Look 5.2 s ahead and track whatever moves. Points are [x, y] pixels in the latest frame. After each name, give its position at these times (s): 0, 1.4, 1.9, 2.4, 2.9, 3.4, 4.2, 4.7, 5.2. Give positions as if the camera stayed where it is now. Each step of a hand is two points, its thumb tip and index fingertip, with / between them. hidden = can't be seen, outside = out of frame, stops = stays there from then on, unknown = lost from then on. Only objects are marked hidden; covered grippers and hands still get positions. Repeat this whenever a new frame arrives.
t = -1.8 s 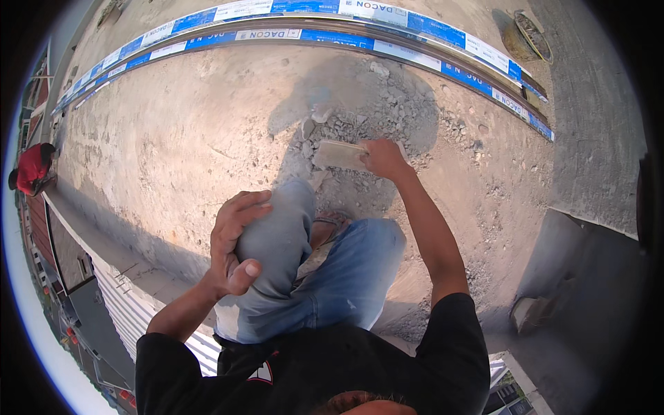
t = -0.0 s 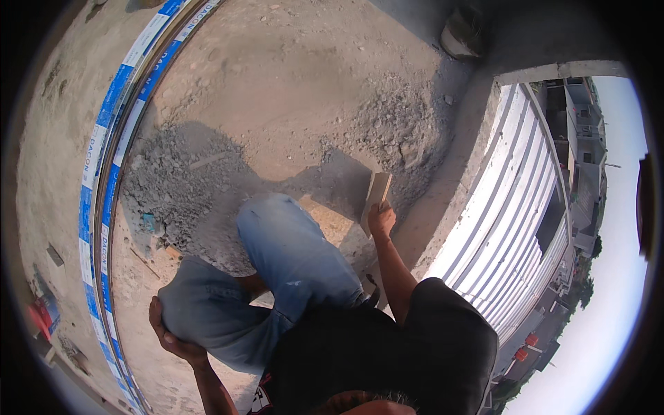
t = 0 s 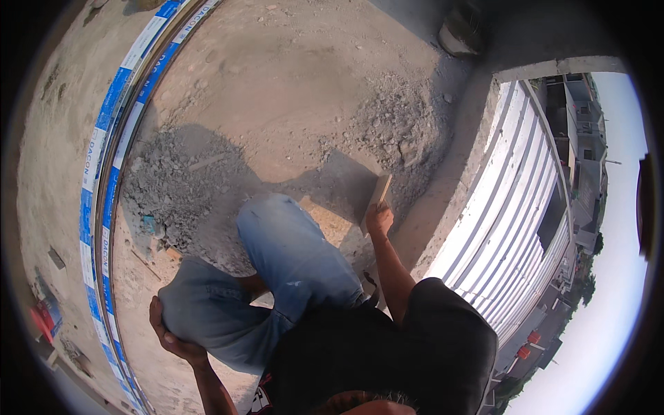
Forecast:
flat rectangular board: [378, 199] [423, 164] [417, 170] [441, 169] [429, 183] [429, 166] [391, 152] [414, 151] [404, 162]
pile of concrete rubble: [397, 127] [408, 145] [402, 151] [402, 151] [402, 151] [402, 151] [371, 154] [344, 145] [344, 145]
left hand: [162, 336]/[156, 302] [159, 267]/[161, 239] [152, 284]/[152, 257] [148, 298]/[147, 270] [146, 292]/[147, 264] [150, 293]/[150, 266] [152, 289]/[146, 259] [149, 318]/[146, 291] [163, 295]/[155, 265]
right hand: [367, 199]/[371, 200] [414, 175]/[418, 170] [411, 181]/[414, 176] [430, 178]/[430, 179] [422, 187]/[422, 188] [422, 173]/[422, 175] [390, 162]/[392, 167] [408, 161]/[408, 162] [396, 172]/[395, 172]

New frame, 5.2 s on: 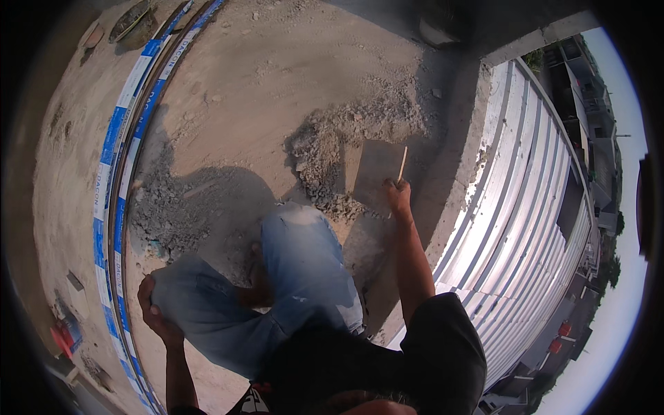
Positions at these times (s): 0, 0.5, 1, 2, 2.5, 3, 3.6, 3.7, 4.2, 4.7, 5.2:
flat rectangular board: [400, 170] [394, 167] [328, 145] [274, 129] [353, 195] [308, 149] [319, 112] [293, 106] [222, 130] [266, 140] [196, 170]
pile of concrete rubble: [327, 156] [327, 156] [297, 156] [265, 169] [315, 196] [228, 179] [271, 129] [262, 131] [218, 170] [219, 195] [186, 211]
left hand: [153, 304]/[151, 279] [152, 331]/[151, 308] [162, 341]/[161, 314] [164, 337]/[163, 309] [159, 343]/[156, 321] [165, 350]/[163, 327] [164, 352]/[163, 329] [165, 353]/[164, 330] [167, 355]/[166, 332] [171, 359]/[167, 336] [175, 371]/[170, 350]
right hand: [393, 181]/[392, 182] [389, 175]/[392, 178] [324, 152]/[330, 154] [282, 135]/[290, 134] [343, 210]/[349, 211] [308, 162]/[314, 162] [314, 125]/[321, 123] [293, 121]/[300, 118] [222, 140]/[229, 138] [266, 150]/[269, 147] [203, 189]/[206, 177]

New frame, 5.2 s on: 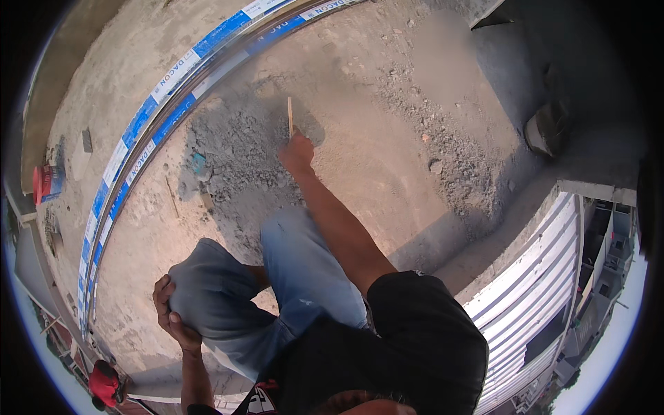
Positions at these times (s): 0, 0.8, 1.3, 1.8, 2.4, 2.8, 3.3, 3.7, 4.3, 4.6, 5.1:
flat rectangular board: [290, 120] [316, 181] [402, 204] [439, 227] [501, 237] [512, 227] [522, 186] [522, 181] [522, 182] [518, 178] [516, 171]
pile of concrete rubble: [254, 150] [282, 167] [461, 178] stops
left hand: [172, 312]/[173, 283] [143, 307]/[145, 289] [151, 281]/[154, 258] [286, 211]/[290, 184] [389, 192]/[395, 177] [390, 168]/[390, 153] [354, 131]/[340, 118] [345, 131]/[329, 115] [337, 125]/[319, 111] [332, 126]/[313, 113] [352, 143]/[328, 125]
right hand: [287, 142]/[295, 132] [311, 208]/[324, 190] [394, 220]/[399, 212] [430, 238]/[435, 233] [488, 251]/[491, 247] [503, 239]/[506, 232] [517, 195]/[515, 196] [517, 187]/[514, 187] [517, 186]/[514, 186] [514, 184]/[512, 185] [512, 183]/[511, 182]

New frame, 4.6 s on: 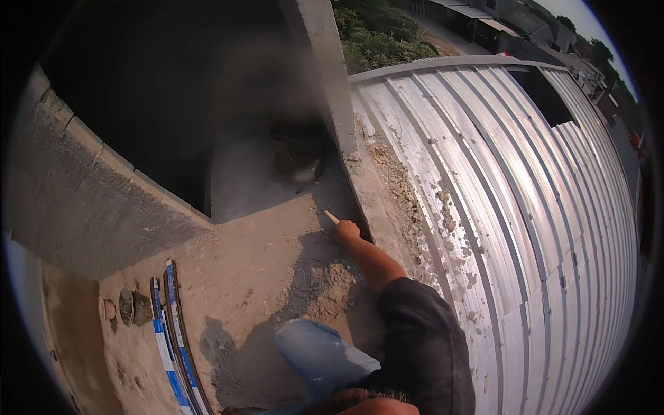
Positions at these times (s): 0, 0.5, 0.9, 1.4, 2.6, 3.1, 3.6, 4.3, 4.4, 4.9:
flat rectangular board: [333, 219] [327, 217] [329, 228] [330, 241] [373, 274] [371, 261] [354, 255] [349, 237] [356, 222] [340, 214]
pile of concrete rubble: [325, 288] [325, 288] [325, 288] [323, 290] [302, 295] stops
left hand: [232, 404]/[225, 404] outside outside/[223, 414] outside/[222, 411] [226, 398]/[223, 390] stops
right hand: [338, 228]/[341, 227] [338, 227]/[339, 225] [342, 234]/[345, 232] [342, 247]/[346, 245] [373, 290]/[376, 288] [371, 276]/[374, 274] [361, 262]/[364, 262] [353, 241]/[358, 239] [357, 235]/[362, 232] [344, 224]/[349, 223]

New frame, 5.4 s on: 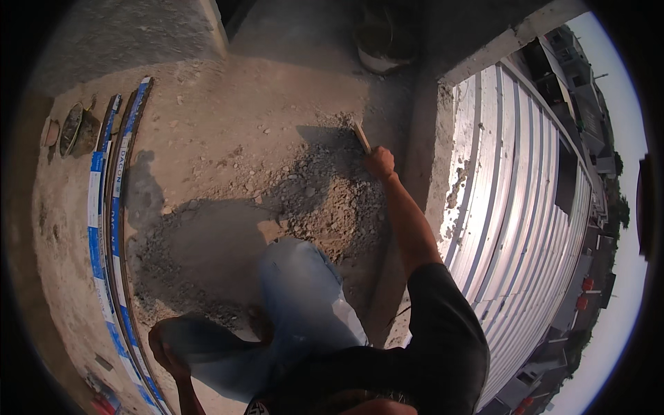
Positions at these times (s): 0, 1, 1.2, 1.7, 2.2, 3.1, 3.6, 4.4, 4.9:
flat rectangular board: [363, 141] [402, 178] [384, 178] [411, 217] [379, 225] [389, 223] [328, 200] [353, 122] [302, 156]
pile of concrete rubble: [327, 192] [312, 214] [312, 214] [312, 214] [312, 214] [312, 214] [283, 208] [273, 199] [243, 216]
left hand: [165, 343]/[159, 328] [171, 316]/[168, 302] [171, 315]/[167, 301] [176, 308]/[174, 294] [173, 307]/[171, 289] [173, 311]/[170, 298] [176, 309]/[175, 296] [182, 380]/[178, 367] [180, 371]/[176, 359]
right hand: [370, 155]/[372, 155] [395, 191]/[400, 192] [381, 193]/[385, 193] [393, 226]/[396, 227] [376, 237]/[380, 237] [381, 232]/[384, 234] [328, 214]/[333, 219] [360, 135]/[365, 133] [308, 159]/[314, 158]

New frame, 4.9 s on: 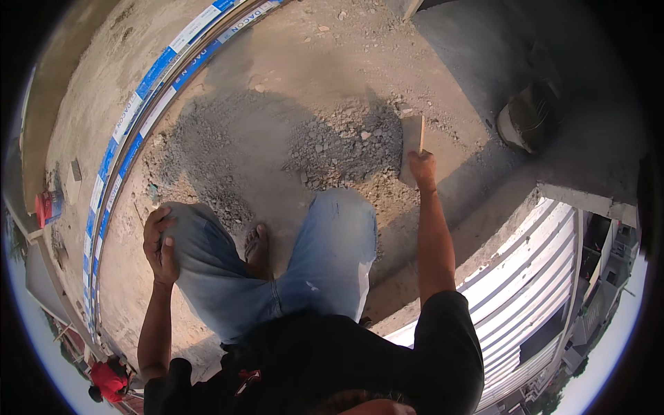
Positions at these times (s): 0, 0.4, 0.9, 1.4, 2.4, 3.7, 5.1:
flat rectangular board: [412, 145] [445, 192] [424, 155] [326, 124] [419, 108] [492, 182] [413, 91]
pile of concrete rubble: [353, 150] [347, 146] [352, 140] [288, 136] [338, 192] stops
left hand: [169, 237]/[173, 221] [169, 237]/[171, 222] [163, 244]/[166, 230] [164, 245]/[169, 230] [157, 253]/[164, 241] [147, 239]/[148, 224] [147, 256]/[149, 244]
right hand: [415, 152]/[418, 154] [453, 193]/[451, 193] [417, 167]/[416, 167] [316, 135]/[318, 142] [419, 119]/[423, 121] [481, 187]/[483, 189] [408, 107]/[411, 104]

